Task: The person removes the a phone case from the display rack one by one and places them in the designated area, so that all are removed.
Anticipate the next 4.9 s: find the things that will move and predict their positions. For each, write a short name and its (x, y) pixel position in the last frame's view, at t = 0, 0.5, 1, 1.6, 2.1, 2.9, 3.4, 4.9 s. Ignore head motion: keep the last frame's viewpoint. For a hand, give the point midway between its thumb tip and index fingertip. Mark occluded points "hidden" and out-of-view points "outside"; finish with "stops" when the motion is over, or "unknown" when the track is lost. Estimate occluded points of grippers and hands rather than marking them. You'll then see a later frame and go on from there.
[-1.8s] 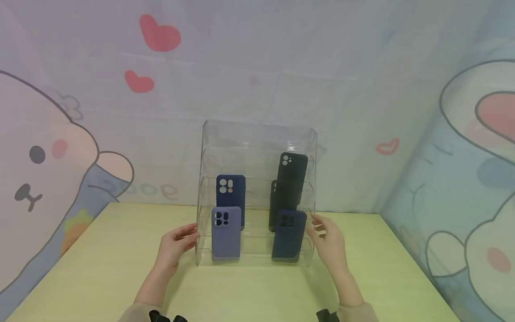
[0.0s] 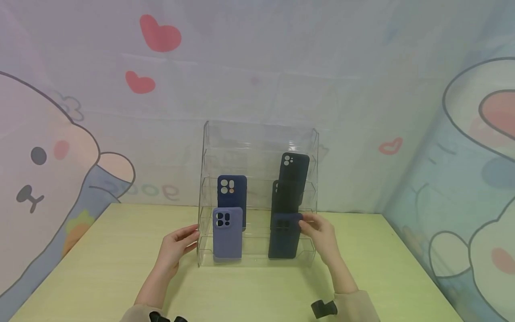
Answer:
navy blue phone case: (285, 236) (271, 228) (242, 238) (216, 262) (204, 281) (194, 291) (193, 294) (194, 296)
right hand: (296, 215) (286, 208) (260, 212) (236, 229) (224, 244) (213, 258) (213, 262) (229, 244)

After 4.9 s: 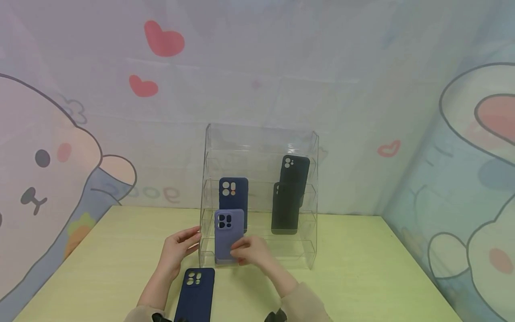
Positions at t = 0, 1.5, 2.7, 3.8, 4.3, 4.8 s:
lavender phone case: (229, 235) (229, 235) (231, 229) (231, 252) (231, 262) (232, 278)
right hand: (231, 246) (241, 212) (246, 207) (246, 222) (246, 231) (246, 242)

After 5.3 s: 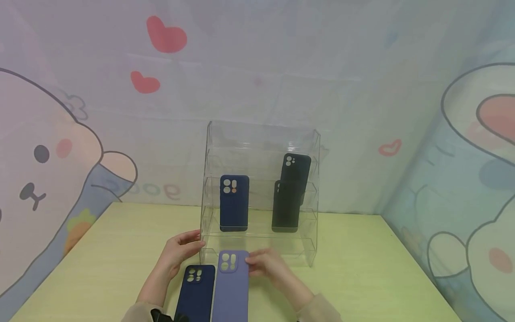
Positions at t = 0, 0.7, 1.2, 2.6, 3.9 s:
right hand: (244, 253) (242, 264) (242, 268) (249, 226) (249, 179)

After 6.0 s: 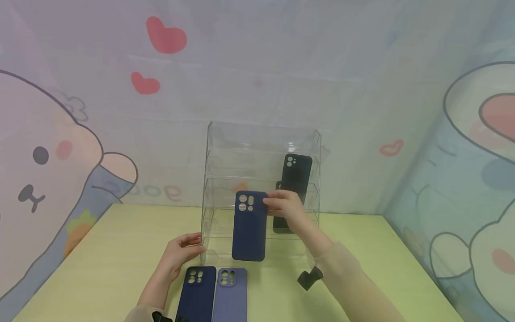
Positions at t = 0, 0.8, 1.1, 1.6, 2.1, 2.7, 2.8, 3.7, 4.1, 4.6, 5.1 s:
navy blue phone case: (250, 225) (262, 262) (263, 275) (265, 288) (265, 294) stops
right hand: (263, 197) (272, 229) (272, 239) (273, 251) (272, 258) (271, 261) (271, 262) (274, 264) (285, 235) (299, 193) (300, 181)

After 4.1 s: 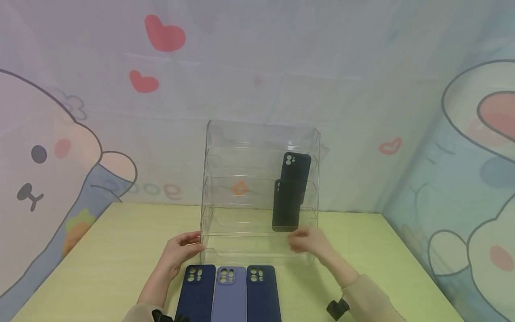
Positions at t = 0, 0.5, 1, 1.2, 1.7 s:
right hand: (285, 234) (298, 191) (299, 180) (298, 180) (294, 183)

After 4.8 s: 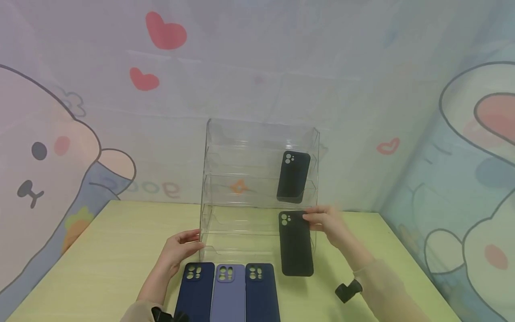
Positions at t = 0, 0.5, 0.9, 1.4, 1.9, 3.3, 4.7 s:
black phone case: (296, 243) (295, 268) (294, 284) (295, 293) stops
right hand: (299, 210) (297, 232) (296, 246) (295, 255) (295, 262) (301, 244) (308, 162)

